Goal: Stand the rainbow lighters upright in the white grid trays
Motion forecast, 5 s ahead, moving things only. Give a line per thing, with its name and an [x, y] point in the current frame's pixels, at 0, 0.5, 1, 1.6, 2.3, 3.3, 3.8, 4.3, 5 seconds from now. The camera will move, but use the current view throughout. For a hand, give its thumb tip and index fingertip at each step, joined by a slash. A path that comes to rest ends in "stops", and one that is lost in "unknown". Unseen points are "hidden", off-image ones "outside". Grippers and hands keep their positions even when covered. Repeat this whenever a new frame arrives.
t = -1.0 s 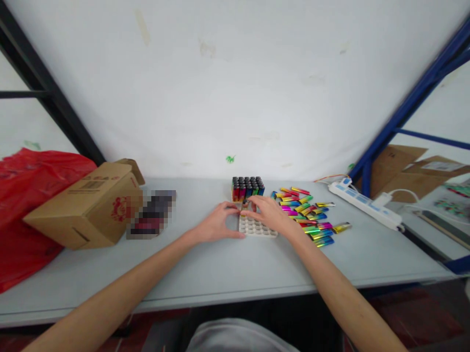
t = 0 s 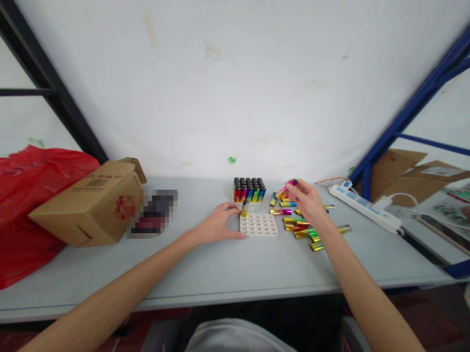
magenta rainbow lighter: [285, 190] [263, 201] [266, 204] [256, 211] [248, 211] stops
pink-red rainbow lighter: hidden hidden hidden hidden hidden [285, 199] [265, 201] [261, 207] [255, 216]
right hand: [286, 184]/[285, 187] [253, 196]/[260, 208] [257, 199]/[265, 212] [249, 207]/[255, 213] [243, 212]/[249, 214] [285, 197]/[285, 196] [264, 188]/[265, 205] unknown

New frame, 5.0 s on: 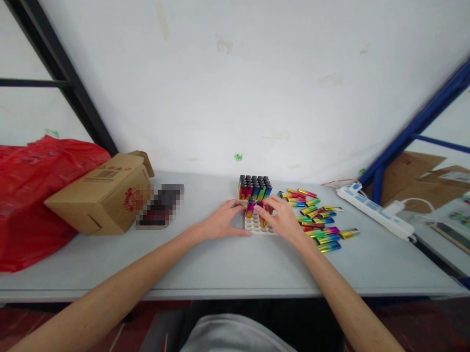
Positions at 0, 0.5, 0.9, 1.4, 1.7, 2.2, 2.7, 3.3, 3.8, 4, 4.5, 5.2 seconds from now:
pink-red rainbow lighter: [263, 214] [250, 212] [250, 212] [250, 212] [250, 212] [250, 212] [250, 212] [250, 212] [250, 212] [250, 212] hidden hidden
blue rainbow lighter: hidden hidden [296, 204] [290, 191] [275, 193] [275, 204] [276, 206] [263, 217] [251, 217] stops
left hand: [252, 237]/[251, 212] [251, 237]/[250, 215] [251, 237]/[249, 214] [251, 237]/[249, 214] [251, 237]/[250, 214] [251, 236]/[250, 214] [251, 236]/[250, 214] [251, 237]/[250, 214] [251, 237]/[251, 214] [251, 236]/[251, 214] [222, 215]/[217, 193] [242, 242]/[244, 209]
right hand: [255, 207]/[262, 213] [246, 214]/[256, 216] [297, 206]/[295, 204] [286, 186]/[287, 194] [276, 188]/[277, 193] [271, 191]/[275, 211] [273, 194]/[277, 214] [258, 208]/[262, 213] [252, 217]/[253, 217] [252, 218]/[254, 218] [295, 210]/[295, 216] [306, 228]/[301, 223]

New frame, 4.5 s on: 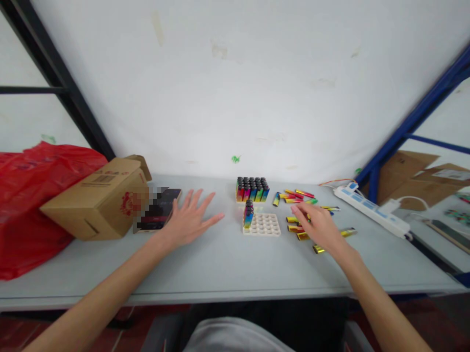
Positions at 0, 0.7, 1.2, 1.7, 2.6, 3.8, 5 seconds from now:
green rainbow lighter: hidden [303, 227] [282, 195] [276, 203] [265, 216] [242, 225] [242, 225]
red rainbow lighter: hidden hidden hidden hidden hidden [305, 221] [274, 198]
left hand: [220, 218]/[215, 195] [241, 245]/[242, 211] [249, 237]/[248, 213] [249, 237]/[248, 214] [250, 236]/[247, 214] [247, 237]/[246, 214] [244, 237]/[245, 215]
right hand: [292, 211]/[292, 217] [304, 229]/[299, 224] [277, 191]/[278, 194] [265, 195]/[272, 211] [259, 212]/[266, 219] [301, 223]/[300, 222] [264, 191]/[270, 206]

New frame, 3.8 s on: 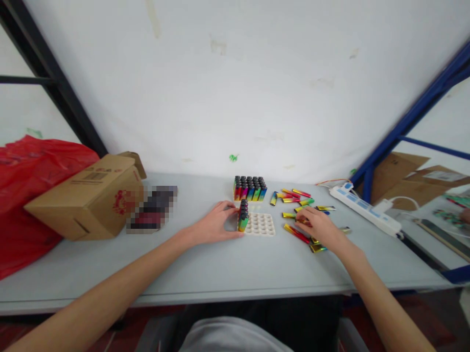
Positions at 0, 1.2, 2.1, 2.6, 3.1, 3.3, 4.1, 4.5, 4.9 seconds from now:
red rainbow lighter: [302, 220] [273, 197] [266, 203] [253, 208] stops
green rainbow lighter: hidden [297, 216] [297, 216] [297, 216] [293, 215] [296, 207] [273, 205] [273, 207] [264, 214]
right hand: [298, 222]/[297, 221] [262, 190]/[268, 206] [259, 201]/[260, 210] [246, 208]/[251, 212] [295, 216]/[289, 212] [296, 213]/[295, 209] [262, 200]/[273, 213] [263, 203]/[270, 215] [260, 205]/[264, 214]

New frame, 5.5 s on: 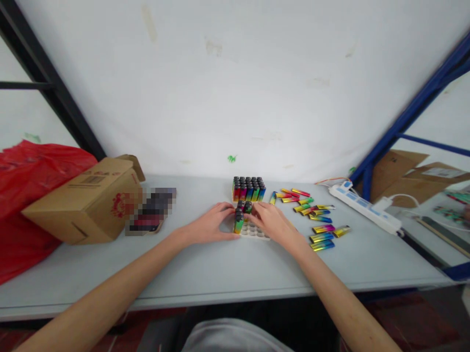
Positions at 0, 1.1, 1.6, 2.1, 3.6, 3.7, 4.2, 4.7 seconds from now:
red rainbow lighter: hidden [291, 187] [269, 201] [270, 209] [247, 217] stops
red rainbow lighter: [296, 234] [296, 234] [296, 234] [296, 234] [296, 234] [296, 234] [287, 215] [277, 203]
right hand: [246, 214]/[252, 217] [292, 186]/[289, 187] [263, 198]/[264, 207] [266, 196]/[271, 215] [258, 214]/[263, 219] [279, 215]/[282, 220] [286, 218]/[283, 214] [271, 194]/[272, 202]

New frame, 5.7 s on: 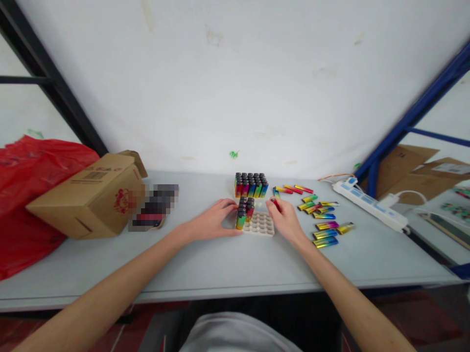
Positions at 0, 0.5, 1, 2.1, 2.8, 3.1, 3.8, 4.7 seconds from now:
red rainbow lighter: [276, 204] [259, 217] [250, 216] [249, 218] [249, 218] [249, 218] [249, 218] hidden
blue rainbow lighter: [326, 242] [326, 242] [326, 242] [312, 212] [269, 204] [271, 203] [260, 212] [248, 221]
right hand: [266, 201]/[272, 214] [256, 209]/[263, 220] [247, 223]/[256, 223] [314, 211]/[313, 207] [268, 189]/[272, 210] [268, 190]/[273, 210] [262, 213]/[260, 214] [253, 226]/[261, 228]

